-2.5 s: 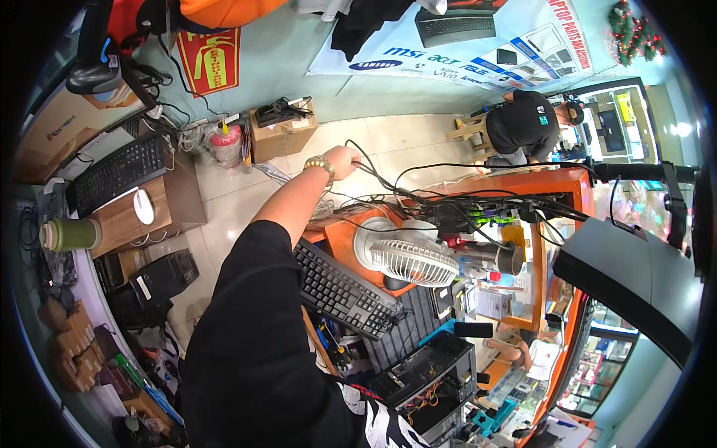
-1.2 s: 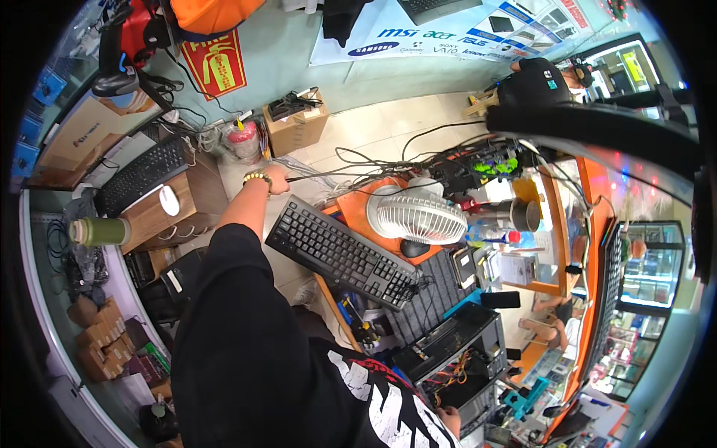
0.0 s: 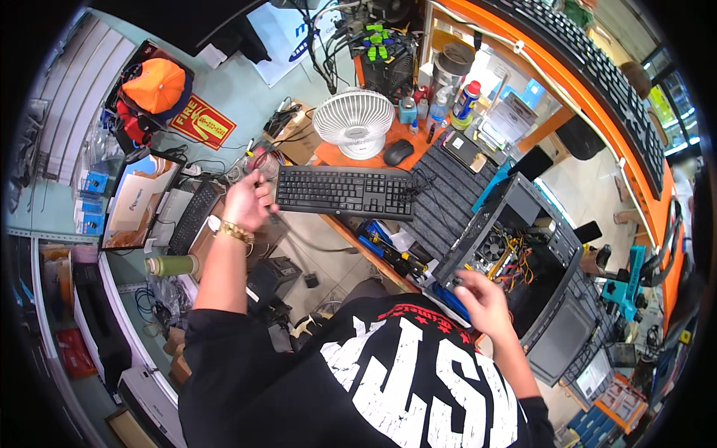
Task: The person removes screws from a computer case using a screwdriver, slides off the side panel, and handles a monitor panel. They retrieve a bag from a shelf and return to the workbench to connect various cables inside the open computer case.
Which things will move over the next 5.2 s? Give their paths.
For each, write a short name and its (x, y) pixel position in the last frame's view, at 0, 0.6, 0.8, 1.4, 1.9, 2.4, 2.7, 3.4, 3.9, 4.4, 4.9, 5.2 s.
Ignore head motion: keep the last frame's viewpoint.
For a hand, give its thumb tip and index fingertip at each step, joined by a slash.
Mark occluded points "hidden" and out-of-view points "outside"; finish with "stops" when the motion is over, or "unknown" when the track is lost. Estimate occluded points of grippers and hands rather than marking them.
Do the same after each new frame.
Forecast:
black power cable: (294, 233) (360, 213) (369, 201) (346, 200) (342, 204) (388, 244) (380, 241) (429, 250) stops
black video cable: (269, 207) (349, 205) (366, 198) (430, 230) (441, 210) (440, 200) (454, 183) (463, 233) stops
left hand: (259, 171)/(264, 180) (313, 169)/(324, 177) (335, 179)/(345, 196) (420, 228)/(423, 217) (412, 252)/(410, 246) (426, 190)/(428, 193) (444, 176)/(436, 175) (463, 225)/(460, 220) (463, 230)/(457, 232) stops
right hand: (460, 293)/(463, 277) (394, 253)/(399, 252) (412, 231)/(415, 240) (432, 225)/(429, 231) (455, 218)/(449, 207) (446, 250)/(442, 241) (433, 273)/(429, 263) (468, 257)/(483, 257) stops

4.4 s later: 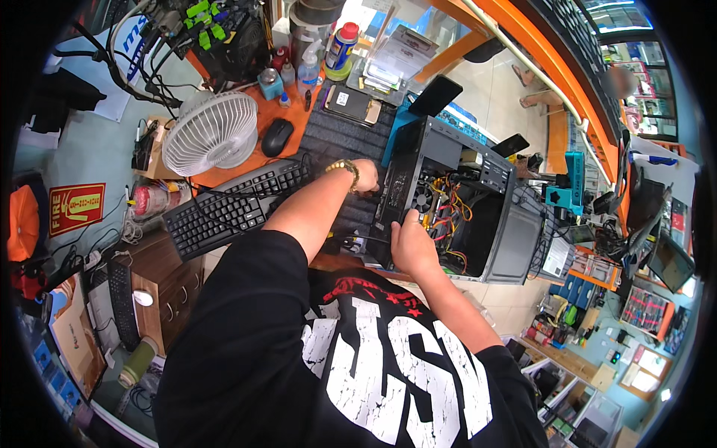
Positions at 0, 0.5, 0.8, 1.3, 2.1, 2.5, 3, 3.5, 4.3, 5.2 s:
black power cable: (358, 236) (357, 234) (360, 234) (406, 231) (370, 125) (382, 143) (383, 142) (388, 146) (393, 144) hidden
black video cable: (376, 193) (379, 192) (377, 191) (356, 185) (356, 185) (356, 185) (356, 185) (356, 185) (356, 185) hidden
left hand: (378, 191)/(372, 192) (381, 191)/(371, 191) (379, 189)/(373, 191) (403, 238)/(386, 231) (368, 132)/(362, 127) (382, 144)/(380, 138) (379, 145)/(381, 136) (388, 149)/(390, 142) (397, 145)/(394, 135) (379, 187)/(353, 176)
right hand: (397, 224)/(411, 224) (397, 224)/(412, 221) (397, 224)/(411, 220) (427, 214)/(423, 213) (507, 232)/(509, 233) (502, 218)/(506, 221) (500, 217)/(505, 224) (500, 217)/(503, 225) (500, 217)/(503, 223) (501, 213)/(478, 202)

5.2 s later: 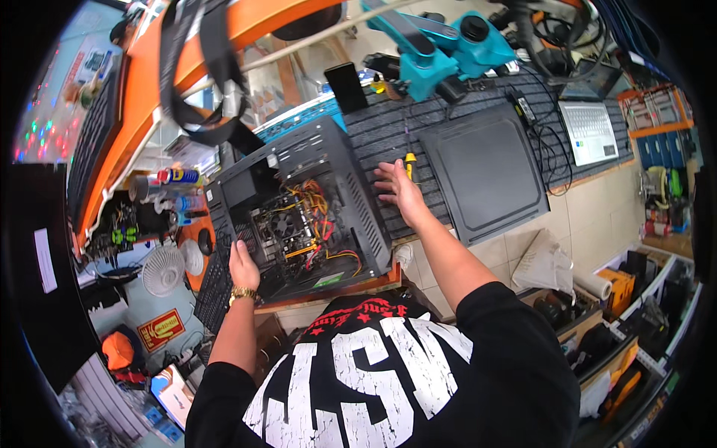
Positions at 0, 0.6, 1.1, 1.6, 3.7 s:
right hand: (400, 161)/(382, 166) (379, 141)/(364, 148) (379, 140)/(364, 146) (347, 158)/(361, 142) (337, 147)/(354, 135)

